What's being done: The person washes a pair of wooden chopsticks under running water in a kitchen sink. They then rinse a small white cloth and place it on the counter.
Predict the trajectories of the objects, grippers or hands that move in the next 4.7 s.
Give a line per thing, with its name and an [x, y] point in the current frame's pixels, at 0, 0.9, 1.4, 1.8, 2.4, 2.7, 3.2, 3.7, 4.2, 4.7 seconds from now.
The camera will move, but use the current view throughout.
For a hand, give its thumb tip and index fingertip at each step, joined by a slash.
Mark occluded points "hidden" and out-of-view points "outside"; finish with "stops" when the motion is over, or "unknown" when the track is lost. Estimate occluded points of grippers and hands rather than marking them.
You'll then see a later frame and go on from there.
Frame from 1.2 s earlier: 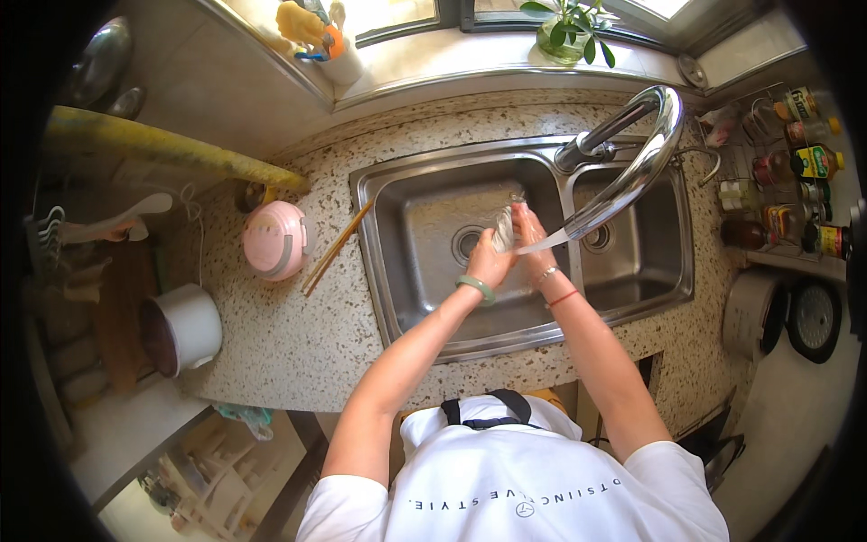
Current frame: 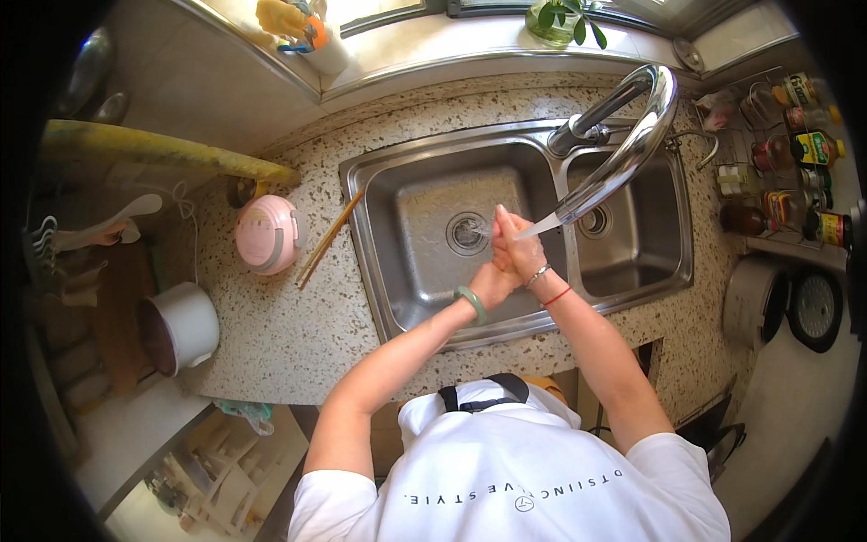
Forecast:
small white cloth: [504, 252] [509, 255] [511, 262] [528, 253] [600, 214] [588, 224] [488, 275] [455, 311] [459, 309] [448, 288]
chrome faucet lever handle: [597, 134] [597, 134] [597, 134] [597, 134] [625, 143] [622, 146] hidden hidden hidden [593, 139]
left hand: [527, 273]/[516, 275] [522, 276]/[513, 283] [527, 271]/[514, 272] [547, 257]/[539, 258] [589, 192]/[588, 188] [579, 210]/[584, 208] [487, 279]/[485, 266] [424, 297]/[411, 272] [439, 291]/[442, 286] [421, 274]/[433, 250]
right hand: [499, 209]/[497, 231] [509, 218]/[500, 225] [510, 208]/[505, 229] [539, 191]/[519, 199] [631, 132]/[632, 122] [619, 147]/[620, 134] [486, 275]/[492, 254] [477, 318]/[477, 299] [471, 295]/[472, 291] [457, 262]/[444, 257]

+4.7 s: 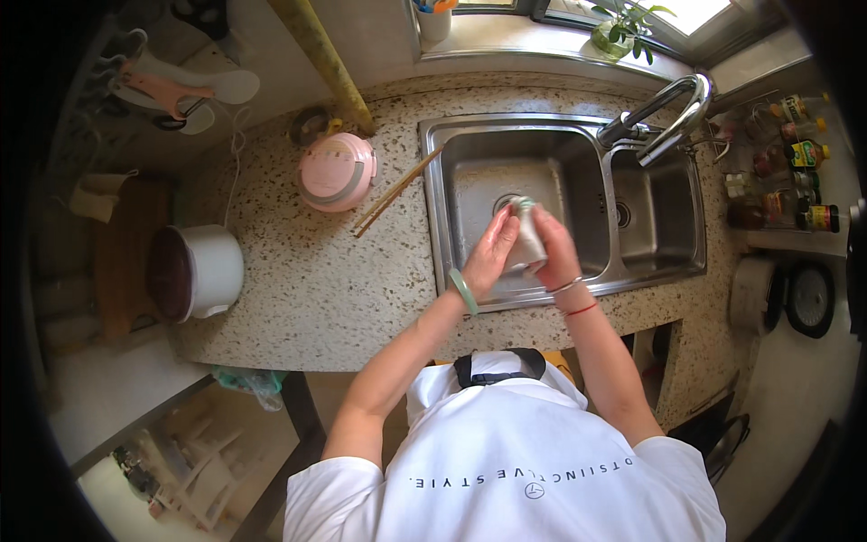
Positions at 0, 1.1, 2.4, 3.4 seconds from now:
small white cloth: [524, 236] [447, 225] [408, 253] [300, 261]
pair of wooden chopsticks: [398, 190] [425, 208] [406, 242] [272, 256]
left hand: [507, 216]/[508, 204] [427, 228]/[427, 222] [410, 264]/[404, 255] [285, 273]/[281, 259]
right hand: [537, 210]/[521, 209] [431, 279]/[423, 246] [422, 304]/[407, 271] [305, 289]/[290, 270]

